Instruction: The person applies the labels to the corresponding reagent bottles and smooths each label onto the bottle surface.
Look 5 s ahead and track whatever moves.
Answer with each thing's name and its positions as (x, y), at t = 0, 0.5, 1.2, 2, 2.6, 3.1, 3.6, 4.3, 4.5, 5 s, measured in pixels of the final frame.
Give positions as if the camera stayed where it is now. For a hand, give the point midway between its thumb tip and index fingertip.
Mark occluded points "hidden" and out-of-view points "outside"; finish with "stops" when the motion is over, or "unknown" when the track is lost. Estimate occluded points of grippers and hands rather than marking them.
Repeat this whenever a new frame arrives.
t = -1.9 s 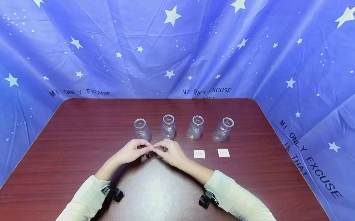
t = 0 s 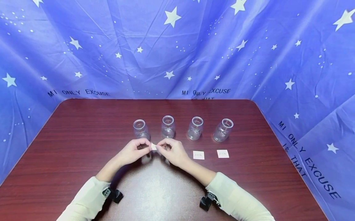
white printed sticker label: (154, 146) (158, 144) (162, 142) (165, 142) (165, 143) (165, 143) (164, 144) (162, 145) stops
glossy label backing paper: (154, 148) (155, 147) (156, 147) (151, 150) (146, 153) (146, 155) stops
left hand: (153, 150) (153, 151) (152, 151) (146, 154) (141, 157) (140, 159) (140, 158) (147, 153) (150, 152) (158, 151)
right hand: (159, 148) (164, 145) (169, 142) (173, 142) (173, 143) (172, 143) (172, 144) (169, 145) (168, 145) (167, 146)

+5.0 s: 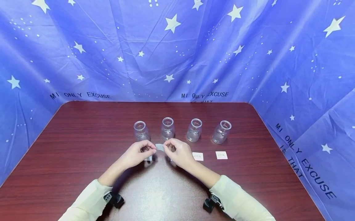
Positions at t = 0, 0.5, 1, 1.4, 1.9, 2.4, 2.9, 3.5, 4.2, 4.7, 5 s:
white printed sticker label: (160, 147) (158, 147) (159, 146) (160, 147) (160, 147) (158, 148) (158, 148) (155, 147) (149, 146) (145, 145) (143, 145)
left hand: (158, 151) (157, 148) (157, 148) (157, 148) (156, 149) (155, 148) (154, 148) (152, 149) (146, 149) (142, 148) (140, 147)
right hand: (166, 147) (164, 151) (162, 154) (162, 154) (162, 155) (166, 148) (165, 148) (163, 149) (157, 147) (152, 147) (150, 146)

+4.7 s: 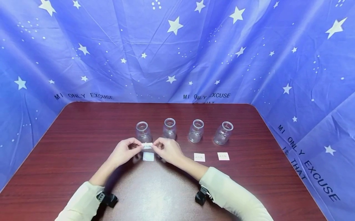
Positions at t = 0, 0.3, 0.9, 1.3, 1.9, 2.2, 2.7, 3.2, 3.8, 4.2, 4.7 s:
left hand: (144, 148) (142, 147) (140, 145) (140, 144) (140, 143) (140, 143) (140, 143) (140, 144) (138, 142) (139, 138) (139, 138)
right hand: (155, 147) (153, 146) (150, 144) (151, 142) (151, 141) (151, 141) (152, 137) (149, 136) (149, 136) (149, 136) (151, 134)

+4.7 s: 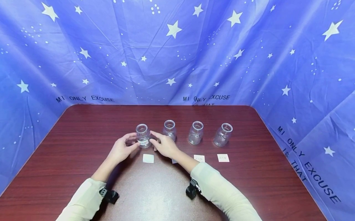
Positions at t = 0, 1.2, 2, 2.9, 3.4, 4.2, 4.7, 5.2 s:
left hand: (139, 140) (138, 139) (148, 149) (171, 158) (175, 161) stops
right hand: (151, 136) (151, 138) (163, 147) (182, 157) stops

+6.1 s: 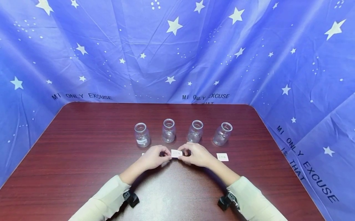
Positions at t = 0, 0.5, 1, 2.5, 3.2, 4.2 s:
white printed sticker label: (176, 153) (177, 151) (175, 150) (178, 151) (182, 145) (185, 144)
right hand: (181, 156) (181, 151) (179, 154) (184, 151) (190, 145) (194, 144)

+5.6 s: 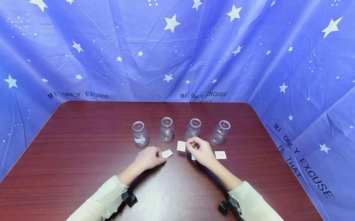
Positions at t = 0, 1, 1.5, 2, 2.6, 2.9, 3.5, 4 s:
white printed sticker label: (181, 146) (176, 146) (174, 146) (174, 145) (173, 144) (173, 145) (171, 143) (169, 141)
left hand: (165, 161) (173, 149) (173, 145) (172, 146) (170, 144) (169, 145) (168, 144) (166, 144)
right hand: (189, 145) (183, 146) (179, 150) (177, 151) (181, 146) (181, 145) (179, 144) (177, 142)

